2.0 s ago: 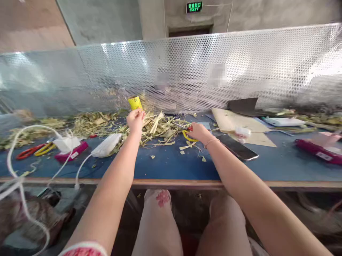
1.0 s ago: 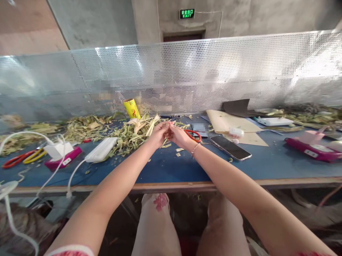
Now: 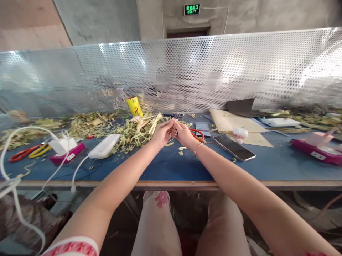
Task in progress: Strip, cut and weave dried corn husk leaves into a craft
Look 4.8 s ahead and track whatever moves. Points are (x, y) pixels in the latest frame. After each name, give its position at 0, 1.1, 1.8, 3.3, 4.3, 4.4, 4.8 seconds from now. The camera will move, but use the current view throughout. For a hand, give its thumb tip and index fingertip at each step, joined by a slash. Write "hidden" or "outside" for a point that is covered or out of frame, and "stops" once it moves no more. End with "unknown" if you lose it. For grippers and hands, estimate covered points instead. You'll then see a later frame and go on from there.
left hand: (173, 121)/(174, 120) (160, 132)/(160, 136) (162, 126)/(162, 127) (176, 130)/(178, 127) (175, 133)/(177, 131) (174, 134)/(176, 132) (178, 130)/(176, 132)
right hand: (172, 119)/(176, 129) (177, 123)/(184, 128) (177, 121)/(182, 128) (180, 122)/(184, 127) (178, 126)/(178, 129) (177, 126)/(177, 129) (179, 129)/(177, 131)

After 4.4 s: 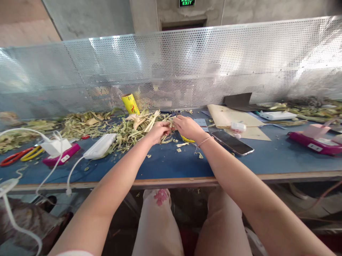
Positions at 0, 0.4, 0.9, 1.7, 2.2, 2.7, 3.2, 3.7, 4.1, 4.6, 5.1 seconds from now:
dried corn husk strip: (172, 124) (172, 126) (170, 125) (168, 123) (169, 125) (169, 124) (168, 121) (169, 123) (169, 130) (174, 129) (171, 132)
left hand: (171, 131)/(173, 129) (175, 127)/(173, 129) (175, 121)/(171, 128) (165, 119)/(164, 122) (168, 123)/(166, 124) (169, 121)/(168, 124) (174, 125)/(170, 116) (171, 120)/(171, 118) (169, 125)/(170, 121) (173, 129)/(173, 127) (174, 129)/(174, 125)
right hand: (175, 123)/(175, 126) (176, 125)/(174, 128) (174, 124)/(174, 129) (170, 121)/(171, 123) (171, 123)/(168, 123) (173, 121)/(170, 124) (174, 119)/(171, 123) (174, 119)/(173, 122) (173, 123)/(174, 123) (175, 124)/(175, 125) (173, 127)/(176, 128)

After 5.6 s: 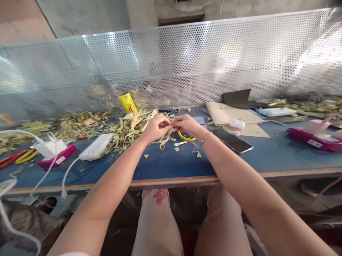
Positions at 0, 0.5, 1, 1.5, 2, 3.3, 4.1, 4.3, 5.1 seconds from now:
dried corn husk strip: (169, 130) (171, 128) (171, 125) (171, 123) (170, 121) (169, 119) (169, 120) (168, 119) (168, 122)
left hand: (172, 128)/(170, 126) (171, 127)/(169, 127) (171, 126)/(171, 126) (172, 125)/(170, 123) (173, 125)/(168, 122) (168, 121)/(170, 119) (167, 123)/(169, 124) (168, 122)/(167, 116) (170, 123)/(168, 126)
right hand: (168, 125)/(172, 126) (168, 125)/(172, 127) (169, 124)/(173, 125) (168, 121)/(173, 123) (171, 117)/(172, 119) (169, 118)/(173, 120) (168, 118)/(173, 121) (170, 115)/(173, 117) (168, 120)/(169, 122)

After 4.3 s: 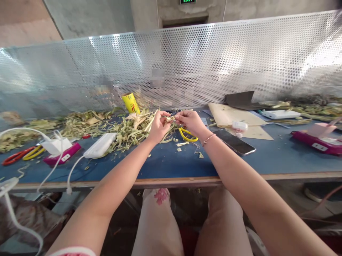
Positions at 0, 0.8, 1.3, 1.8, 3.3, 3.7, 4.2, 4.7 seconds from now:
dried corn husk strip: (171, 119) (171, 122) (152, 124) hidden hidden hidden hidden hidden
dried corn husk strip: hidden hidden hidden (164, 132) (162, 130) (167, 124) (169, 123) (170, 126)
left hand: (172, 123)/(171, 117) (173, 123)/(171, 126) (158, 115)/(156, 117) (164, 121)/(162, 123) (165, 120)/(163, 120) (170, 123)/(167, 124) (171, 122)/(169, 123) (172, 123)/(170, 124)
right hand: (173, 116)/(176, 117) (171, 120)/(172, 122) (177, 128)/(174, 129) (172, 134)/(170, 136) (166, 127)/(164, 130) (175, 122)/(173, 122) stops

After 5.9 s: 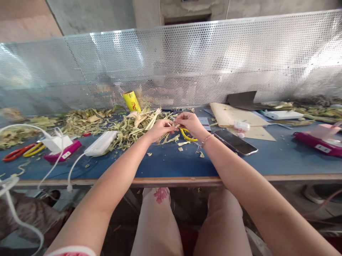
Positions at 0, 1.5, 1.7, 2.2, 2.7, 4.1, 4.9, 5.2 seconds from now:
left hand: (178, 128)/(177, 128) (171, 119)/(169, 121) (171, 119)/(168, 121) (170, 118)/(167, 120) (171, 119)/(167, 120) (173, 120)/(170, 120) (173, 121)/(171, 121) (176, 123)/(172, 122)

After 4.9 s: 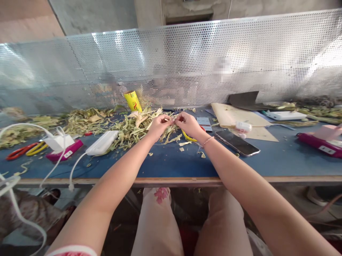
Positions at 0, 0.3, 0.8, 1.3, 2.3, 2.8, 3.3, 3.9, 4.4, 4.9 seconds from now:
left hand: (174, 121)/(172, 121) (177, 123)/(174, 122) (173, 119)/(170, 119) (173, 118)/(170, 120) (170, 114)/(166, 119) (173, 117)/(169, 118) (178, 119)/(175, 121) (173, 117)/(170, 120) (174, 120)/(173, 121) (174, 117)/(171, 119)
right hand: (177, 122)/(178, 122) (179, 122)/(177, 119) (172, 120)/(176, 121) (172, 121)/(177, 124) (176, 117)/(178, 119) (178, 114)/(178, 117) (179, 116)/(179, 119) (175, 115)/(177, 120) (169, 118)/(170, 122) (168, 121)/(171, 123)

